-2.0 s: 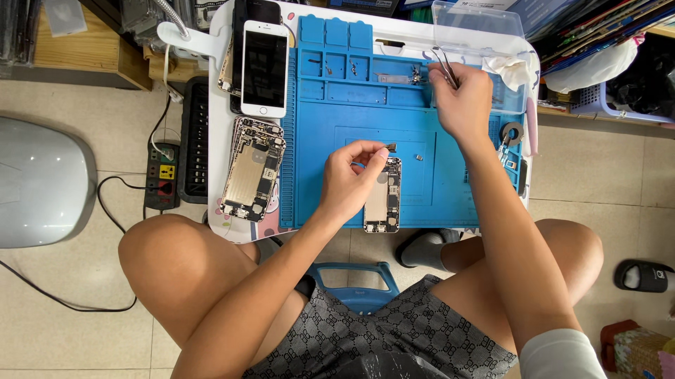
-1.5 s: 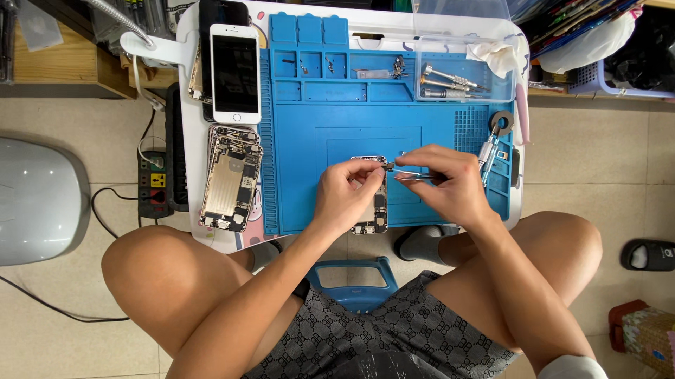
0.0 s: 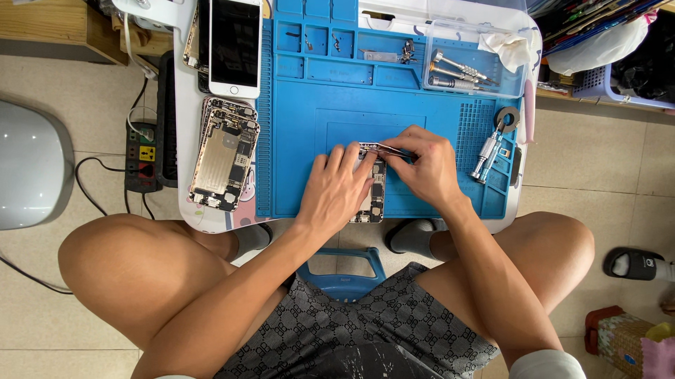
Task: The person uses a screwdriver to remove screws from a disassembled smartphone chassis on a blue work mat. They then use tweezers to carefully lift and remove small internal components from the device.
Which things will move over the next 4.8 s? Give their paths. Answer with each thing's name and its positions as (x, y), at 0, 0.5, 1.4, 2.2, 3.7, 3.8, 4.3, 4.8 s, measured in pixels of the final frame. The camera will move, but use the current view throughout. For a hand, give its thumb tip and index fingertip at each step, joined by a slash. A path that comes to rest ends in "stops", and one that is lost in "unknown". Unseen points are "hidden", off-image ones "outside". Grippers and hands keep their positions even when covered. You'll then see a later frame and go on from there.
curved metal tweezers: (397, 152) (401, 142) (400, 139) stops

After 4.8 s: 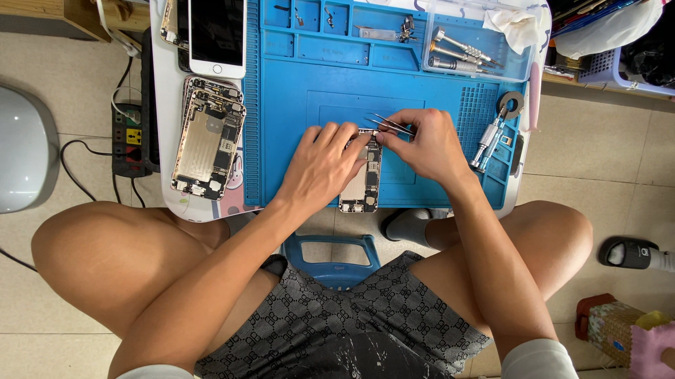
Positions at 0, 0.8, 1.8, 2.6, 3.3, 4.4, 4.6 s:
curved metal tweezers: (393, 125) (393, 125) (386, 129) (403, 136) stops

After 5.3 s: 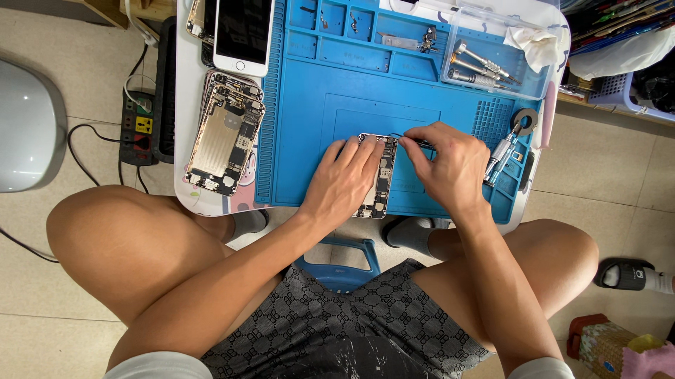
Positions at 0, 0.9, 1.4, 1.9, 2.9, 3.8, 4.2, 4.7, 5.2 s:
curved metal tweezers: (418, 142) (421, 151) (424, 149) (422, 149) (422, 140) (419, 145) (451, 131) (476, 124) (469, 131)
right hand: (405, 134)/(407, 138) (406, 138)/(403, 143) (406, 139)/(404, 142) (406, 140)/(402, 144) (404, 140)/(401, 143) (404, 140)/(400, 141) (428, 133)/(422, 137) (448, 126)/(449, 124) (423, 141)/(422, 140)

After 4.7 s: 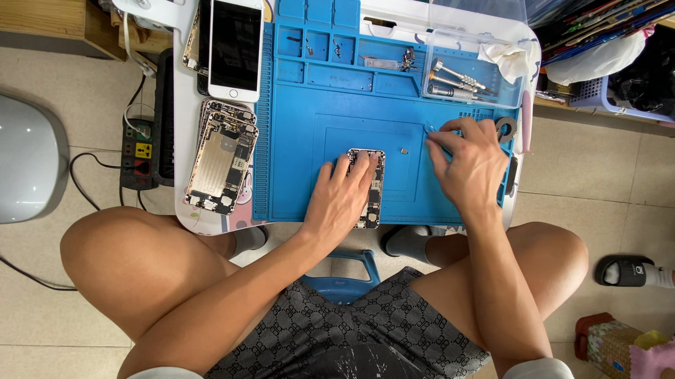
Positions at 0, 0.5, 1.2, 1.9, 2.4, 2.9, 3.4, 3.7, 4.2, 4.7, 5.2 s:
curved metal tweezers: (441, 141) (434, 148) (434, 148) (434, 148) (434, 148) (434, 148) (434, 148) (420, 144) (406, 151) (390, 150) (393, 153)
small metal bracket: (404, 151) (402, 154) (378, 153) (376, 152) (377, 153) (375, 152) (374, 153) hidden hidden hidden hidden
right hand: (431, 138)/(431, 137) (408, 154)/(408, 153) (384, 154)/(386, 153) (382, 158)/(383, 154) (382, 153)/(383, 156) (382, 154)/(384, 158) (381, 153)/(382, 156) (413, 141)/(419, 134) (401, 138)/(394, 141) (391, 141)/(383, 141) (388, 145)/(383, 144)

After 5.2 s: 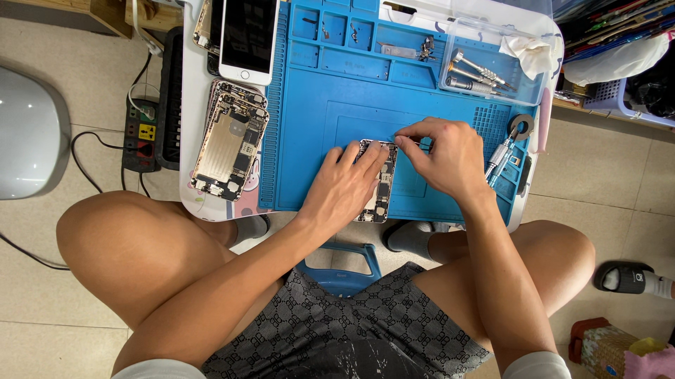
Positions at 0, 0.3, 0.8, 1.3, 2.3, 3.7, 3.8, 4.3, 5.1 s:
curved metal tweezers: (422, 143) (422, 144) (420, 145) (420, 146) (427, 144) (423, 147) (425, 148) (469, 148) (443, 154)
left hand: (375, 180)/(385, 150) (376, 181)/(385, 151) (377, 181)/(387, 149) (377, 181)/(393, 149) (373, 185)/(392, 151) (374, 187)/(394, 150) (373, 183)/(393, 151) (401, 172)/(414, 149) (401, 151)/(400, 131)
right hand: (403, 137)/(398, 136) (401, 137)/(398, 136) (404, 141)/(400, 140) (403, 140)/(399, 138) (409, 137)/(405, 135) (404, 141)/(402, 138) (406, 140)/(403, 140) (463, 149)/(463, 140) (507, 161)/(521, 159)

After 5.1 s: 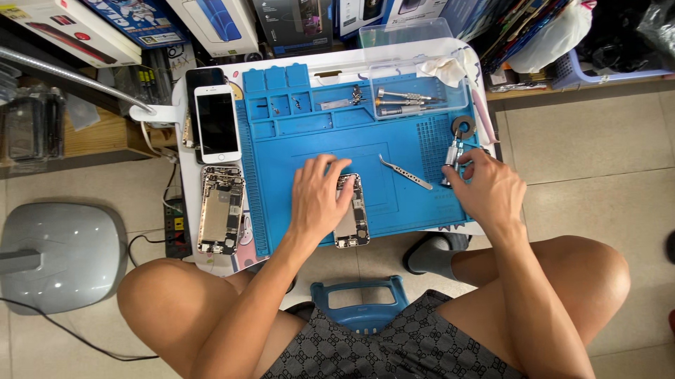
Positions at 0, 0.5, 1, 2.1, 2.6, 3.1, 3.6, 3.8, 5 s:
blue precision screwdriver: (451, 158) (448, 173) (448, 174) (392, 174) (359, 170) (351, 170) (391, 157) (393, 166) (388, 176)
left hand: (351, 181)/(348, 165) (330, 155)/(329, 158) (330, 155)/(324, 160) (313, 164)/(322, 160) (314, 166)/(321, 158) (314, 165)/(320, 158) (336, 184)/(339, 171) (340, 193)/(341, 178) (337, 189)/(340, 187)
right hand: (449, 172)/(461, 168) (447, 187)/(462, 177) (447, 188)/(464, 191) (381, 173)/(379, 175) (351, 167)/(351, 159) (342, 166)/(342, 160) (382, 153)/(383, 158) (375, 166)/(384, 169) (361, 179)/(377, 181)

